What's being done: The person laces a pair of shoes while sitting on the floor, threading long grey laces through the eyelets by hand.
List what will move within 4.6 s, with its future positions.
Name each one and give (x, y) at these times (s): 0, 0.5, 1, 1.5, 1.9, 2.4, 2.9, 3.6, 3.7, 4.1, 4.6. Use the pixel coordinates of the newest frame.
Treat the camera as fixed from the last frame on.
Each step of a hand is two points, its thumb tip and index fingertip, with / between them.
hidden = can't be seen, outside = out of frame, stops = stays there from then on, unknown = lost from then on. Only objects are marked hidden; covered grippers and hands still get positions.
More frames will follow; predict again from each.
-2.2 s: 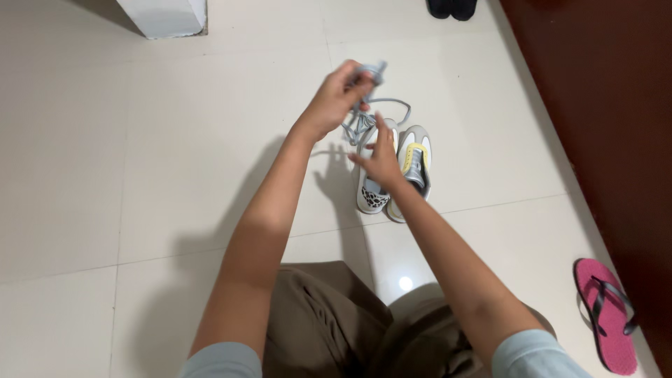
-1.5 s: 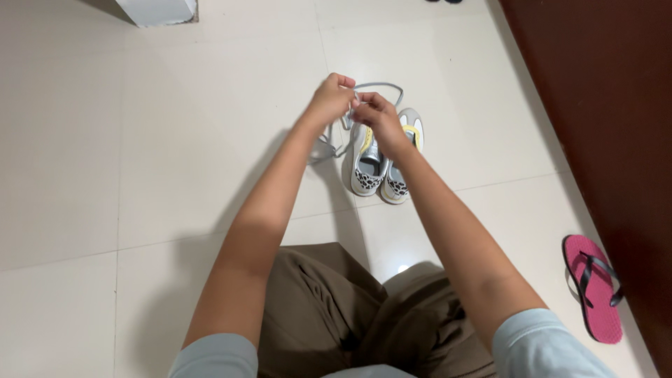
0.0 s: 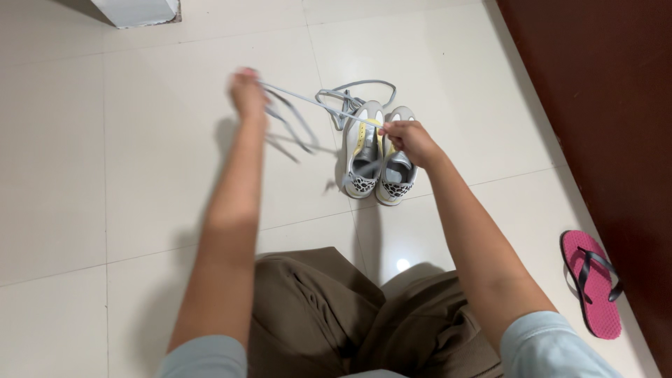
grey shoelace: (299, 110) (258, 109) (322, 115) (301, 143) (297, 150) (292, 149) (291, 149) (294, 148) (294, 148) (295, 147) (298, 143)
white and grey sneaker with yellow trim: (363, 151) (363, 151) (363, 151) (363, 151) (363, 151) (354, 142) (352, 144) (352, 148) (351, 146) (351, 144) (351, 138)
left hand: (247, 72)/(253, 75) (238, 63)/(244, 67) (309, 84)/(312, 80) (356, 123)/(355, 118) (347, 127)/(346, 127) (344, 123)/(347, 120) (352, 124)/(352, 119) (348, 130)/(349, 131) (349, 134)/(350, 134) (351, 146)/(353, 136) (356, 145)/(354, 130)
right hand: (386, 123)/(381, 134) (396, 118)/(394, 132) (330, 120)/(319, 122) (361, 120)/(361, 121) (354, 146)/(362, 142) (354, 143)/(353, 139) (355, 139)/(357, 142) (359, 136)/(362, 136) (359, 138)/(361, 137) (359, 140)/(359, 134) (364, 137)/(365, 131)

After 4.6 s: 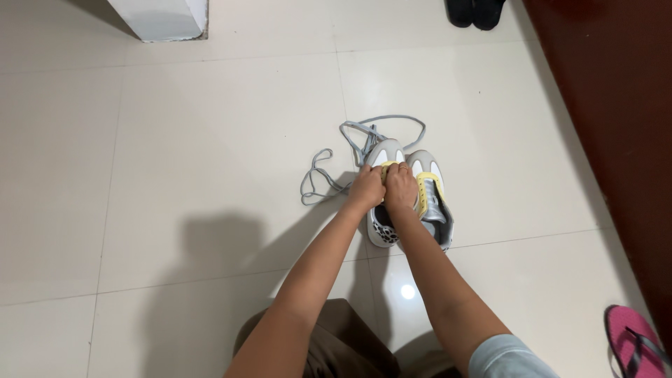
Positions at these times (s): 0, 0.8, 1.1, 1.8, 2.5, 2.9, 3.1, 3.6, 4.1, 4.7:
grey shoelace: (319, 180) (316, 182) (322, 196) (321, 197) (316, 197) stops
white and grey sneaker with yellow trim: (383, 194) (385, 201) (388, 208) (387, 206) (383, 201) stops
left hand: (382, 188)/(381, 171) (376, 190)/(373, 167) (379, 191)/(378, 157) (393, 156)/(394, 152) (385, 175)/(386, 176) (384, 174)/(383, 174) (390, 170)/(388, 171) (392, 176)/(392, 175) (388, 178)/(387, 179) (390, 176)/(385, 178)
right hand: (391, 178)/(393, 171) (407, 165)/(407, 175) (415, 167)/(415, 176) (397, 189)/(405, 183) (393, 177)/(396, 171) (396, 177)/(397, 170) (397, 178)/(397, 171) (395, 183)/(397, 170) (398, 188)/(397, 174) (401, 185)/(397, 172)

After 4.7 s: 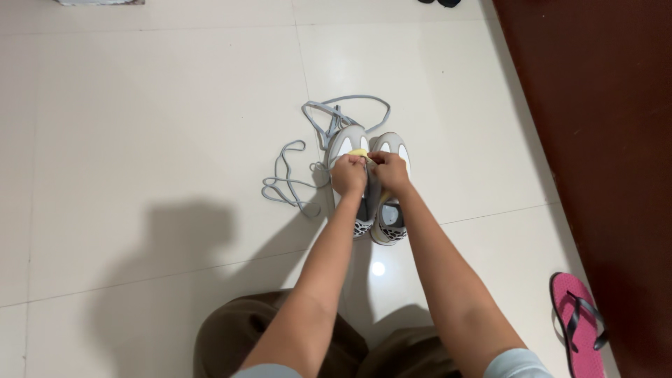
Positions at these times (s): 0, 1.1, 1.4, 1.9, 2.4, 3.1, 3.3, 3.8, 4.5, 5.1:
grey shoelace: (287, 181) (284, 181) (288, 183) (288, 180) (288, 180) (303, 178) (300, 176) stops
white and grey sneaker with yellow trim: (353, 183) (350, 184) (351, 184) (352, 180) (350, 182) (351, 193) (347, 193) stops
left hand: (364, 159)/(359, 162) (358, 159)/(356, 160) (360, 167)/(348, 146) (353, 173)/(336, 156) (341, 182)/(332, 165) (338, 192)/(330, 176) (340, 191)/(335, 171) (343, 167)/(343, 168) (347, 171)/(345, 168) (348, 165)/(347, 163)
right hand: (375, 169)/(371, 155) (367, 157)/(370, 160) (369, 154)/(375, 154) (389, 148)/(392, 141) (368, 155)/(374, 155) (437, 183)/(446, 181) (403, 166)/(404, 149) (364, 164)/(368, 167) (360, 176)/(361, 168) (358, 175)/(361, 174)

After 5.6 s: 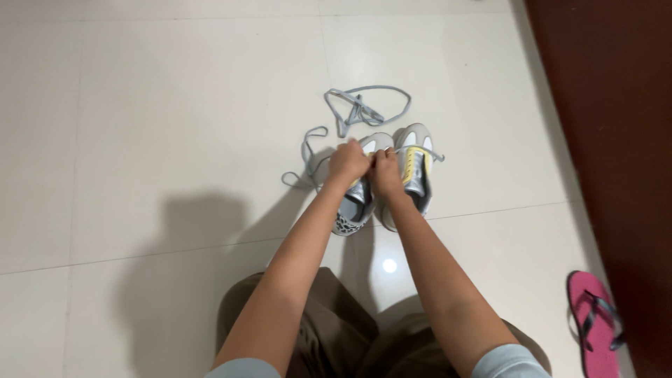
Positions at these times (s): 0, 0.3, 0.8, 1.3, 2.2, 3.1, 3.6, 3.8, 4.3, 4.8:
grey shoelace: (310, 163) (311, 166) (310, 159) (316, 160) (317, 155) (320, 160) (327, 159) (330, 160) (387, 122) (403, 123)
left hand: (369, 152)/(361, 148) (366, 163)/(365, 161) (360, 160)/(359, 153) (356, 154)/(353, 150) (372, 159)/(372, 160) (379, 164)/(365, 159) (357, 146)/(356, 140) (361, 138)/(359, 141) (430, 4)/outside (401, 18)/(415, 3)
right hand: (371, 164)/(376, 159) (370, 169)/(375, 161) (386, 161)/(388, 158) (396, 171)/(405, 173) (389, 164)/(387, 162) (440, 157)/(444, 159) (444, 158)/(446, 154) (426, 151)/(423, 149) (464, 81)/(454, 82) (418, 151)/(416, 165)

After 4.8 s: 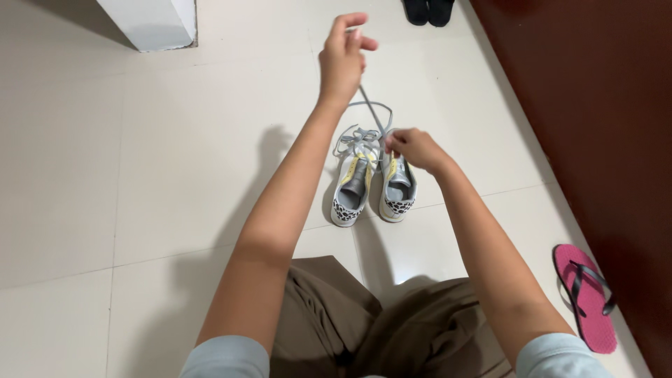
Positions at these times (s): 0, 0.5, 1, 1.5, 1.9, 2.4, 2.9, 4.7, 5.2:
grey shoelace: (372, 113) (381, 136) (387, 132) (374, 115) (358, 100) (335, 162) (329, 164) hidden hidden
left hand: (357, 32)/(367, 22) (365, 96)/(383, 67) (414, 57)/(423, 47) (360, 21)/(367, 29) (326, 2)/(331, 14) (364, 170)/(360, 170) (353, 163)/(352, 162) unknown
right hand: (388, 138)/(389, 151) (426, 110)/(410, 96) (434, 55)/(424, 88) (383, 127)/(390, 126) (376, 155)/(373, 147) (377, 159)/(372, 157) (376, 150)/(376, 153) unknown

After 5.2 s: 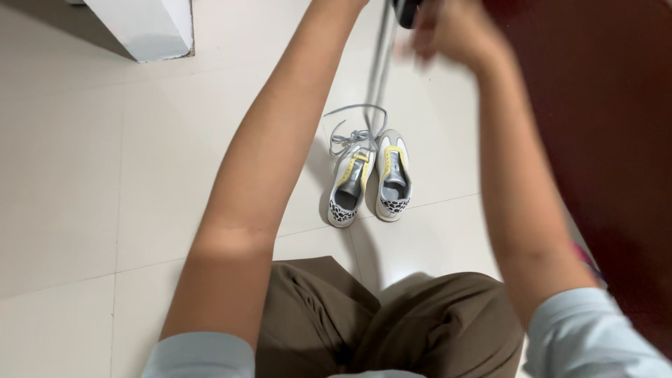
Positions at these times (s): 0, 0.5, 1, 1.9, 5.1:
grey shoelace: hidden hidden (384, 94) (368, 163) (424, 115)
white and grey sneaker with yellow trim: (350, 184) (351, 186) (352, 181) (345, 171) (339, 171)
right hand: (417, 51)/(412, 44) (368, 165)/(377, 159) (365, 159)/(374, 157) (363, 163)/(375, 167) (491, 12)/(476, 22)

